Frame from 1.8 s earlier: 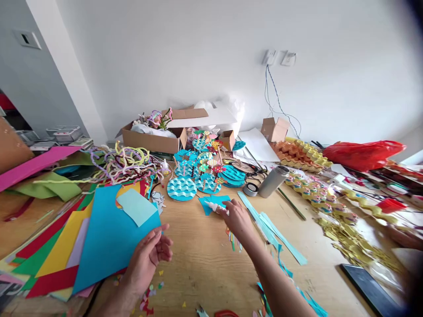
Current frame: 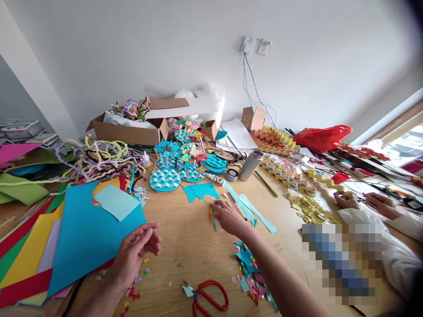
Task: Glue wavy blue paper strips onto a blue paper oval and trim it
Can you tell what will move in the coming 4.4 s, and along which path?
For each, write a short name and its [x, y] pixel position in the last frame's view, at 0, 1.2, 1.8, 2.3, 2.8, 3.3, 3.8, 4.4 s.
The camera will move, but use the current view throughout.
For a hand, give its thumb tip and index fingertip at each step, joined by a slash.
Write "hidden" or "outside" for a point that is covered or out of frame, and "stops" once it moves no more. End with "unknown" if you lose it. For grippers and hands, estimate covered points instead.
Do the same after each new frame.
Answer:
red-handled scissors: [204, 298] [204, 298] [204, 298] [204, 298] [205, 301] [195, 316] [195, 304] [296, 296]
small pale blue paper scrap: [188, 291] [188, 291] [188, 291] [188, 291] [188, 291] [176, 289] [164, 288] hidden
left hand: [154, 230]/[159, 227] [154, 233]/[157, 228] [145, 256]/[150, 247] outside outside [178, 311]/outside [165, 291]/[168, 293] [249, 265]/[251, 254]
right hand: [217, 215]/[209, 206] [242, 247]/[228, 236] [244, 252]/[230, 241] [216, 307]/[210, 282] outside/[204, 304] outside outside/[199, 315] [307, 312]/[297, 291]

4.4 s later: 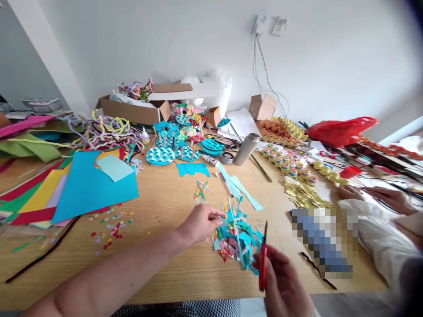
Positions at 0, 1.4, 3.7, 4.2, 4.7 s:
red-handled scissors: [264, 258] [244, 258] [201, 239] hidden hidden
left hand: [220, 224]/[226, 218] [228, 226]/[223, 240] [180, 251]/[183, 255] [91, 215]/[95, 198] [84, 215]/[94, 197]
right hand: [262, 260]/[260, 247] [241, 265]/[245, 251] [196, 239]/[197, 234] [153, 202]/[156, 201] [118, 183]/[120, 172]

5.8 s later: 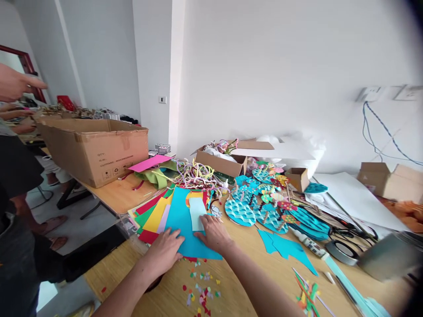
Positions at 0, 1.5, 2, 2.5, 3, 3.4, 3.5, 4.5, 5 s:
pale blue paper sheet: [198, 213] outside outside stops
large blue paper sheet: [185, 229] [185, 229] [190, 217] [189, 219] [202, 213] [262, 209] [271, 218] [279, 240] [281, 246]
stack of multicolored paper sheets: [154, 217] [154, 217] [154, 217] [154, 217] [154, 217] [176, 218] [176, 217] [169, 211] [168, 211]
left hand: [180, 256]/[186, 243] [179, 258]/[186, 237] [182, 237]/[185, 242] [180, 242]/[184, 243] [159, 231]/[160, 211] [185, 258]/[190, 234] [196, 254]/[200, 234] [194, 243]/[194, 228] [186, 237]/[189, 222]
right hand: [196, 232]/[201, 221] outside [294, 309]/[289, 308] [213, 213]/[212, 223] [227, 216]/[233, 218] [293, 230]/[306, 237] [309, 244]/[323, 248] [324, 276]/[329, 273] [329, 284]/[335, 285]

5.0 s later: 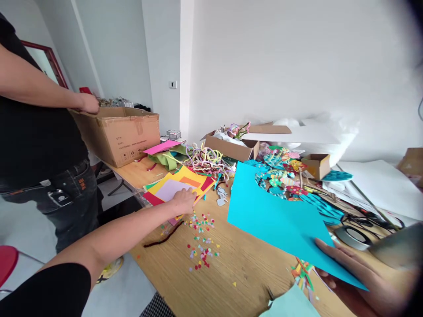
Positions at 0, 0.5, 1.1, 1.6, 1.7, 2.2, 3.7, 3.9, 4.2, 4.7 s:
large blue paper sheet: [278, 218] [271, 223] [262, 229] [258, 231] [253, 233] [229, 225] hidden [185, 199] [182, 198] [175, 195]
stack of multicolored paper sheets: [177, 188] [176, 186] [176, 185] [174, 185] [175, 185] [174, 182] [183, 172] [182, 172] [190, 170] [192, 168]
left hand: [193, 209]/[195, 198] [190, 211]/[203, 197] [192, 208]/[192, 201] [191, 208]/[191, 201] [192, 208]/[192, 201] [189, 202]/[188, 197] [186, 186]/[185, 183] [187, 187]/[186, 184] [186, 183]/[185, 178] [188, 178]/[187, 174]

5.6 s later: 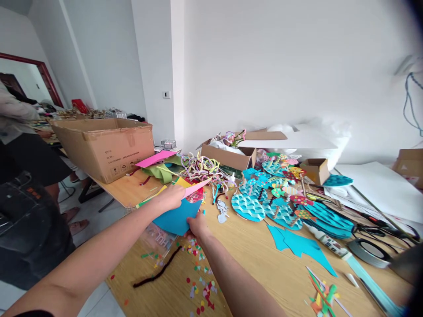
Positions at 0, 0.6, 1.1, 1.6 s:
large blue paper sheet: [177, 217] [185, 223] [192, 224] hidden
stack of multicolored paper sheets: [185, 187] [170, 197] [172, 202] [169, 205]
left hand: [183, 202]/[181, 198] [191, 216]/[189, 210] [189, 225]/[197, 217] [188, 233]/[193, 214]

